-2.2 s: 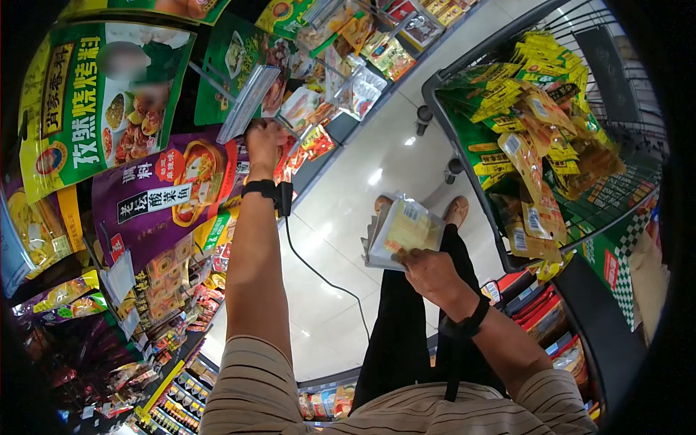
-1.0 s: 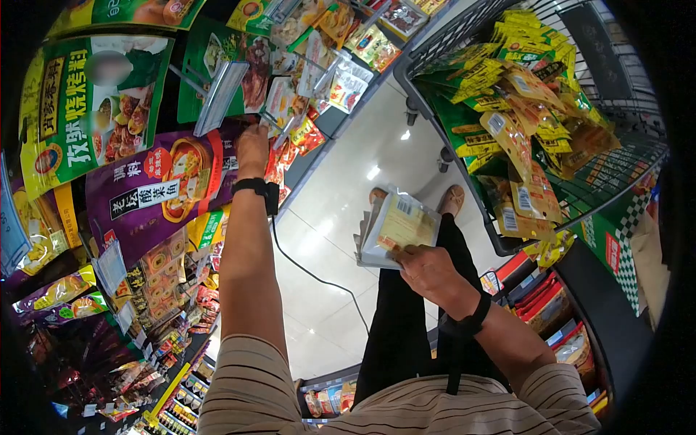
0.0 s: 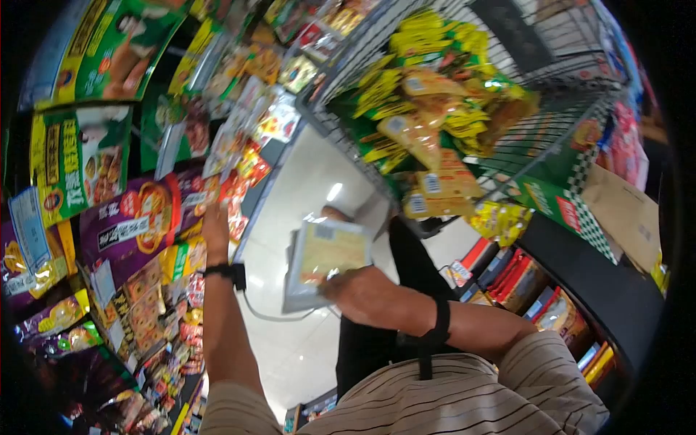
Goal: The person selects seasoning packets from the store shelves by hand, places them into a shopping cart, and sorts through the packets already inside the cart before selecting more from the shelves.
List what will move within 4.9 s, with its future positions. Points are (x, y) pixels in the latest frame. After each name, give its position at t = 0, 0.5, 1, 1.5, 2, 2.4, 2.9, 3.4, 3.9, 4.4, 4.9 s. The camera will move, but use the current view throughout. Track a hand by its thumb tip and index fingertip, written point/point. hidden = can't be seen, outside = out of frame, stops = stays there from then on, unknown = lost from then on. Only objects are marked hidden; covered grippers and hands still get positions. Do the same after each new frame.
stack of white and pale yellow seasoning packets: (327, 259) (446, 240) (536, 38) (529, 51) (505, 74) (507, 76) (512, 80) stops
left hand: (224, 206)/(220, 204) (301, 300)/(301, 301) (326, 303)/(326, 302) (335, 304)/(334, 304) (336, 296)/(335, 295) (327, 285)/(328, 286) (260, 188)/(250, 184) (220, 116)/(211, 110) (193, 106)/(178, 105) (202, 106)/(193, 104) (193, 92)/(191, 93)
right hand: (338, 298)/(332, 293) (525, 341)/(539, 315) (583, 32)/(577, 17) (561, 43)/(554, 34) (543, 92)/(537, 90) (546, 105)/(538, 89) (532, 152)/(530, 147) (517, 137)/(519, 135) stops

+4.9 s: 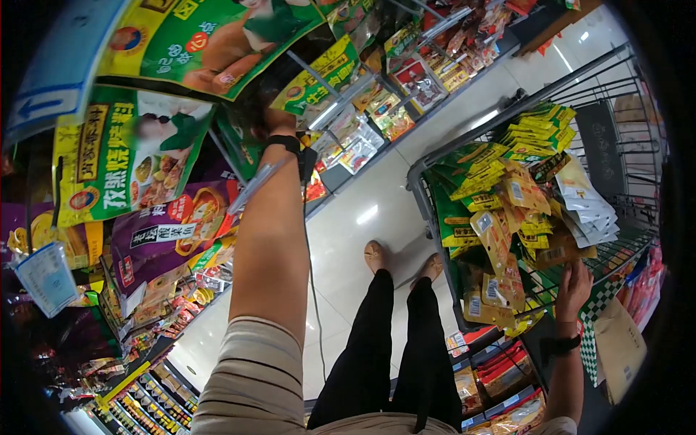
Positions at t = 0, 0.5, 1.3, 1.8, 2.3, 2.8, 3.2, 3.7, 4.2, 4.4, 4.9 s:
left hand: (279, 91)/(276, 90) (275, 86)/(273, 84) (276, 77)/(275, 75) (273, 80)/(273, 77) (284, 87)/(283, 83) (294, 104)/(293, 98) (302, 113)/(301, 110) (303, 124)/(299, 119) (321, 137)/(311, 132) (324, 140)/(310, 130) (329, 142)/(314, 125)

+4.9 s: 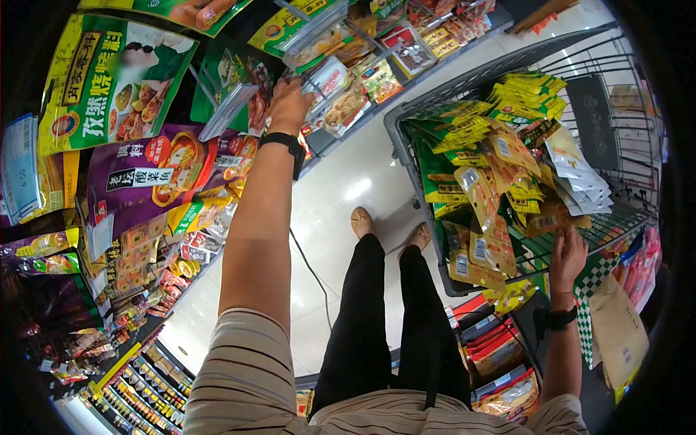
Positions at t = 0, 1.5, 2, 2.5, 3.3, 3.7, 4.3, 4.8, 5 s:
stack of white seasoning packets with a food picture: (333, 92) (334, 129) (353, 156) (337, 245) (548, 227) (541, 215) (538, 206) stops
left hand: (311, 95)/(298, 80) (316, 134)/(313, 126) (327, 161)/(333, 162) (324, 283)/(324, 281) (441, 346)/(468, 319) (432, 308)/(440, 290) (429, 290)/(429, 274) (349, 132)/(342, 123) (303, 95)/(301, 88)
right hand: (563, 232)/(565, 232) (565, 232)/(566, 228) (387, 259)/(384, 224) (363, 290)/(359, 258) (606, 289)/(610, 281) (574, 274)/(573, 264) (564, 263)/(560, 256) (536, 279)/(550, 250) (530, 284)/(547, 247)

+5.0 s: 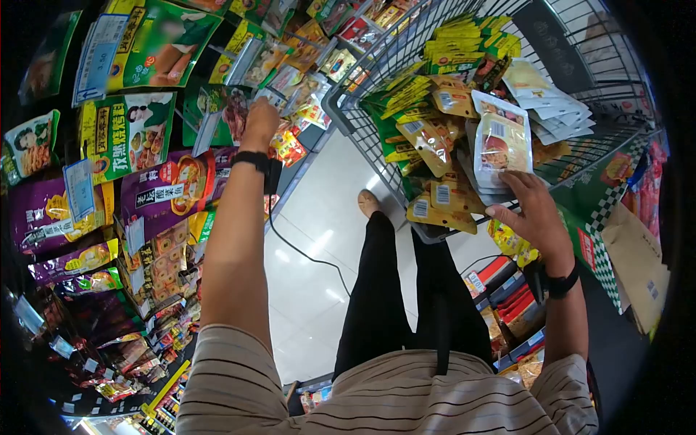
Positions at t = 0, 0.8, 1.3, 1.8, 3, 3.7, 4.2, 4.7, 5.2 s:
stack of white seasoning packets with a food picture: (501, 144) (501, 144) (501, 144) (501, 144) (501, 144) (515, 146) (527, 165) stops
bunch of white rice-flour packets with red lettering: (299, 96) (302, 94) (302, 109) (297, 111) (325, 163) (347, 197) (462, 178) (439, 156) (438, 127)
left hand: (267, 105)/(266, 100) (269, 97)/(263, 97) (276, 112)/(274, 106) (276, 121)/(272, 114) (295, 164)/(296, 164) (228, 234)/(221, 226) (365, 197)/(366, 186) (362, 184)/(357, 174) (364, 134)/(363, 126)
right hand: (490, 213)/(507, 175) (464, 182)/(470, 163) (468, 191)/(470, 172) (470, 195)/(471, 179) (479, 207)/(480, 194) (507, 182)/(505, 163) (473, 129)/(473, 100) (474, 118)/(469, 96) (473, 124)/(465, 114)

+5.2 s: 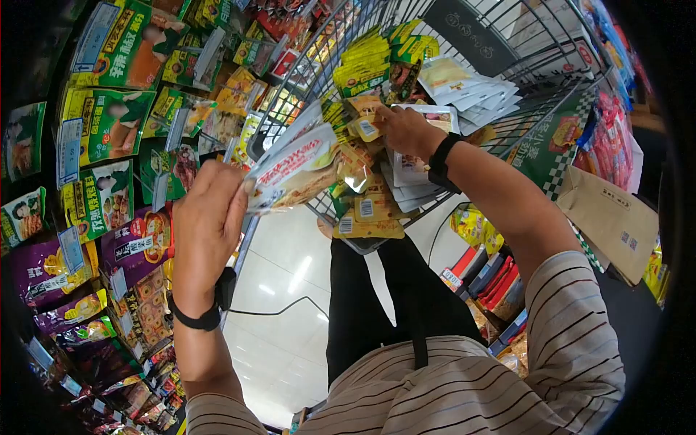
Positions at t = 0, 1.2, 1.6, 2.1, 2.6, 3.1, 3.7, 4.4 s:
bunch of white rice-flour packets with red lettering: (296, 165) (333, 91) (337, 87) (362, 114) (356, 118) (342, 121) stops
left hand: (244, 186)/(241, 180) (293, 84)/(286, 85) (300, 79)/(294, 79) (354, 152)/(352, 143) (348, 165)/(334, 136) (318, 264)/(310, 246) (291, 310)/(282, 299) (87, 276)/(70, 276)
right hand: (389, 135)/(381, 127) (395, 140)/(397, 136) (394, 142)/(393, 131) (396, 140)/(396, 123) (407, 152)/(407, 139) (430, 195)/(428, 186) (426, 189)/(425, 188) (407, 199)/(404, 200)

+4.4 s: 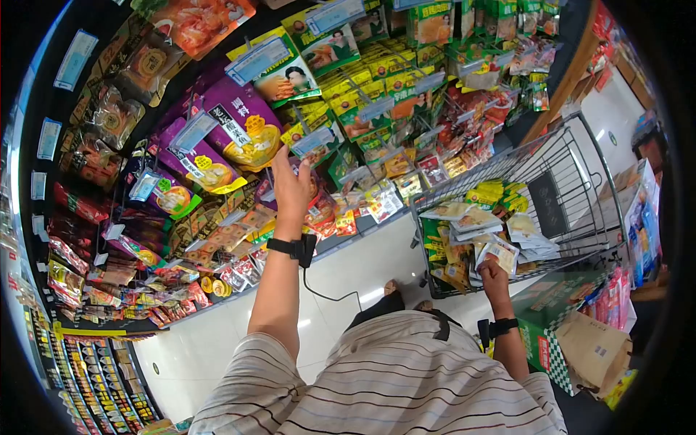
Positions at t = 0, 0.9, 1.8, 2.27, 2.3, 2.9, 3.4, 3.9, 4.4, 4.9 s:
left hand: (306, 162)/(285, 146) (270, 138)/(246, 127) (261, 87)/(236, 79) (257, 71)/(247, 75) (254, 71)/(247, 77) (256, 91)/(234, 85) (317, 90)/(294, 60) outside outside outside
right hand: (484, 268)/(481, 268) (431, 244)/(431, 242) (434, 247)/(434, 246) (444, 256)/(444, 256) (444, 256)/(444, 256) (445, 253)/(446, 253) (470, 241)/(468, 238) (473, 243)/(471, 240) (459, 250)/(459, 246) (434, 249)/(435, 247)

